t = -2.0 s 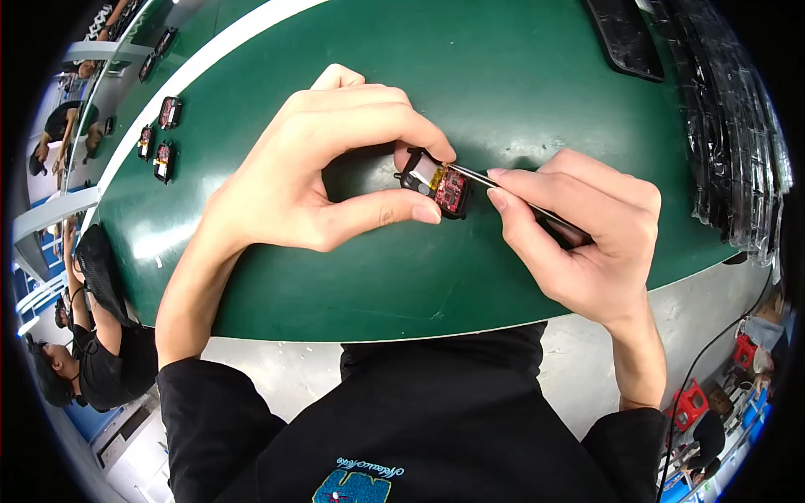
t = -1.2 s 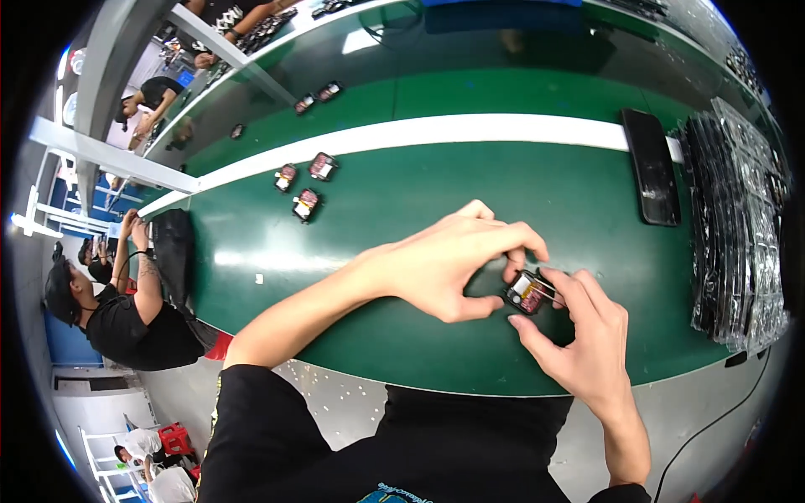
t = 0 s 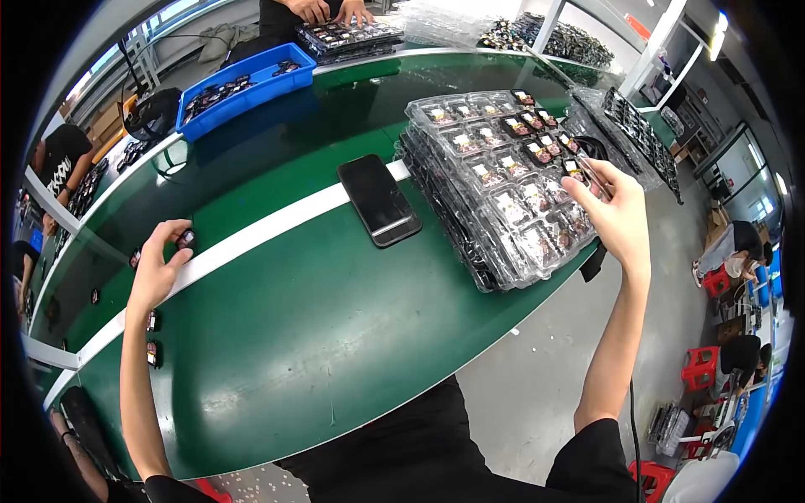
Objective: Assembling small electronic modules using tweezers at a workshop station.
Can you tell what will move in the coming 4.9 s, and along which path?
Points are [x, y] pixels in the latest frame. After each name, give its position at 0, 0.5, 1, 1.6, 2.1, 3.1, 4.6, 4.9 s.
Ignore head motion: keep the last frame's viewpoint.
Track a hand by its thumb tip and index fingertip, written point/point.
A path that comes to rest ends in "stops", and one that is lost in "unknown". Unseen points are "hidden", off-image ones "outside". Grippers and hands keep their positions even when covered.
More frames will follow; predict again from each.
metal tweezers: [589, 172] [404, 329] [366, 325] [363, 326] [360, 325] [361, 331] [364, 325] [344, 335]
black module with red circuit board: [186, 239] [315, 323] [320, 332] [318, 329] [318, 327] [317, 340] [323, 341] [325, 342]
left hand: [187, 260]/[187, 230] [323, 360]/[314, 299] [319, 359]/[318, 314] [317, 357]/[317, 311] [317, 353]/[316, 310] [312, 370]/[313, 324] [310, 369]/[320, 317] [300, 363]/[320, 311]
right hand: [567, 183]/[578, 169] [393, 337]/[381, 320] [360, 326]/[354, 319] [358, 327]/[350, 318] [356, 325]/[342, 311] [356, 333]/[347, 326] [358, 331]/[353, 323] [330, 359]/[330, 327]

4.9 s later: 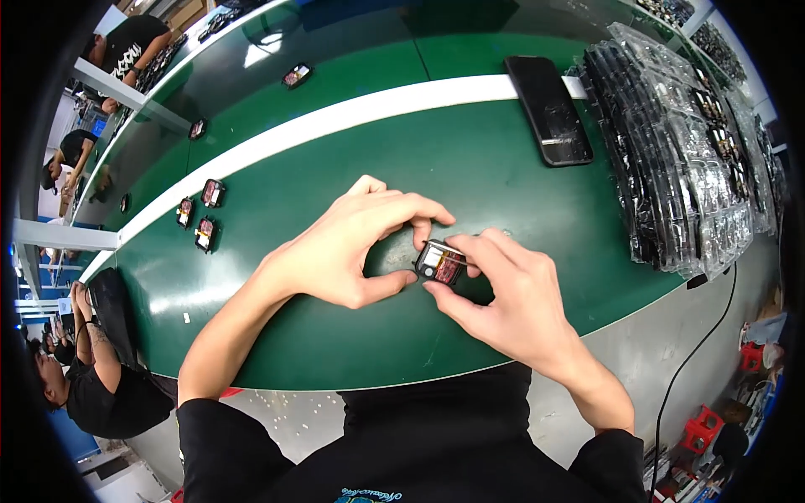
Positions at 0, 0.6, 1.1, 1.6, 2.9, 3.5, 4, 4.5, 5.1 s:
metal tweezers: [469, 262] [735, 69] [738, 80] [533, 245] [479, 258] [486, 268] [484, 272] [485, 275] [468, 265]
black module with red circuit board: [440, 264] [706, 54] [707, 80] stops
black module with red circuit board: [297, 75] [313, 67] [357, 93] [434, 240] [433, 254] [427, 262] [427, 267] [427, 267] [440, 272]
left hand: [399, 281]/[449, 225] [331, 86]/[323, 57] [361, 111]/[370, 80] [426, 276]/[438, 213] [424, 292]/[430, 231] [412, 305]/[426, 240] [415, 304]/[424, 246] [414, 303]/[425, 246] [395, 291]/[438, 232]
right hand: [441, 286]/[456, 247] [709, 66]/[718, 73] [721, 69]/[723, 81] [520, 248]/[509, 224] [481, 263]/[477, 244] [479, 267]/[473, 253] [476, 269]/[470, 258] [481, 272]/[479, 264] [441, 294]/[453, 252]

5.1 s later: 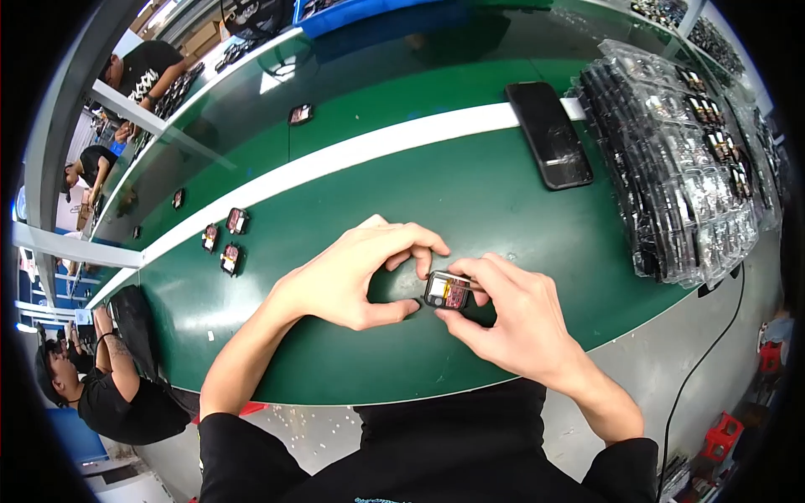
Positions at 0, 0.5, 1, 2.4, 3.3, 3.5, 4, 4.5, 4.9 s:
metal tweezers: [472, 284] [760, 220] [766, 232] [499, 279] [497, 281] stops
black module with red circuit board: [447, 292] [752, 215] stops
black module with red circuit board: [301, 114] [302, 114] [421, 230] [448, 269] [443, 280] stops
left hand: [405, 311]/[443, 255] [308, 124]/[306, 104] [399, 248]/[421, 207] [438, 301]/[446, 249] [423, 316]/[437, 259] [423, 316]/[437, 259] [430, 317]/[441, 259] [427, 314]/[437, 266] [429, 313]/[436, 264]
right hand: [448, 312]/[457, 273] [733, 201]/[745, 198] [764, 236]/[754, 209] [495, 280]/[487, 264] [491, 286]/[484, 271] stops

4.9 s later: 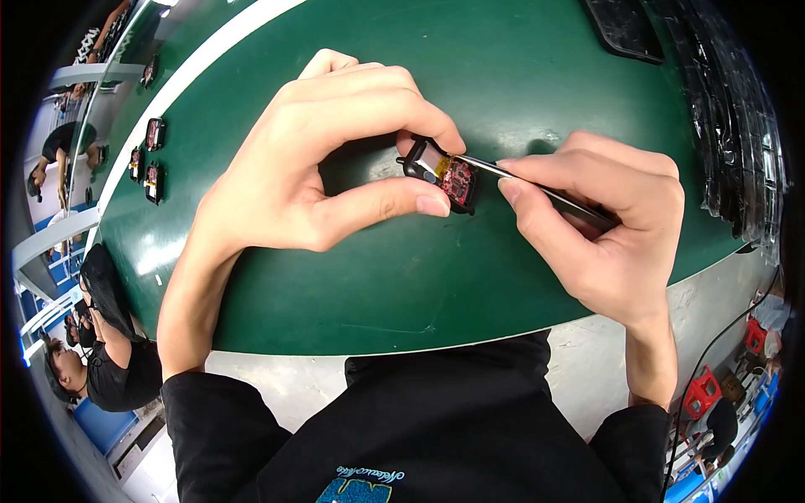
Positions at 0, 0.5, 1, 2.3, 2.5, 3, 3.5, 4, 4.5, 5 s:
metal tweezers: [533, 187] [517, 192] [498, 174] hidden [781, 269] [521, 129] [505, 161] [509, 156] [478, 149] [503, 166]
black module with red circuit board: [440, 175] [441, 174] [467, 168] hidden hidden hidden hidden hidden hidden hidden
black module with red circuit board: [150, 72] [150, 72] [150, 72] [253, 41] [403, 117] [414, 155] [409, 154] [410, 146] [411, 147] [402, 160]
left hand: [420, 224]/[433, 144] [422, 220]/[439, 147] [396, 199]/[463, 130] [255, 56]/[263, 7] [394, 148]/[433, 68] [400, 197]/[417, 117] [403, 208]/[420, 116] [401, 203]/[416, 108] [400, 199]/[416, 111] [385, 222]/[406, 129]
right hand: [522, 187]/[510, 168] [518, 198]/[514, 182] [445, 216]/[470, 146] unknown

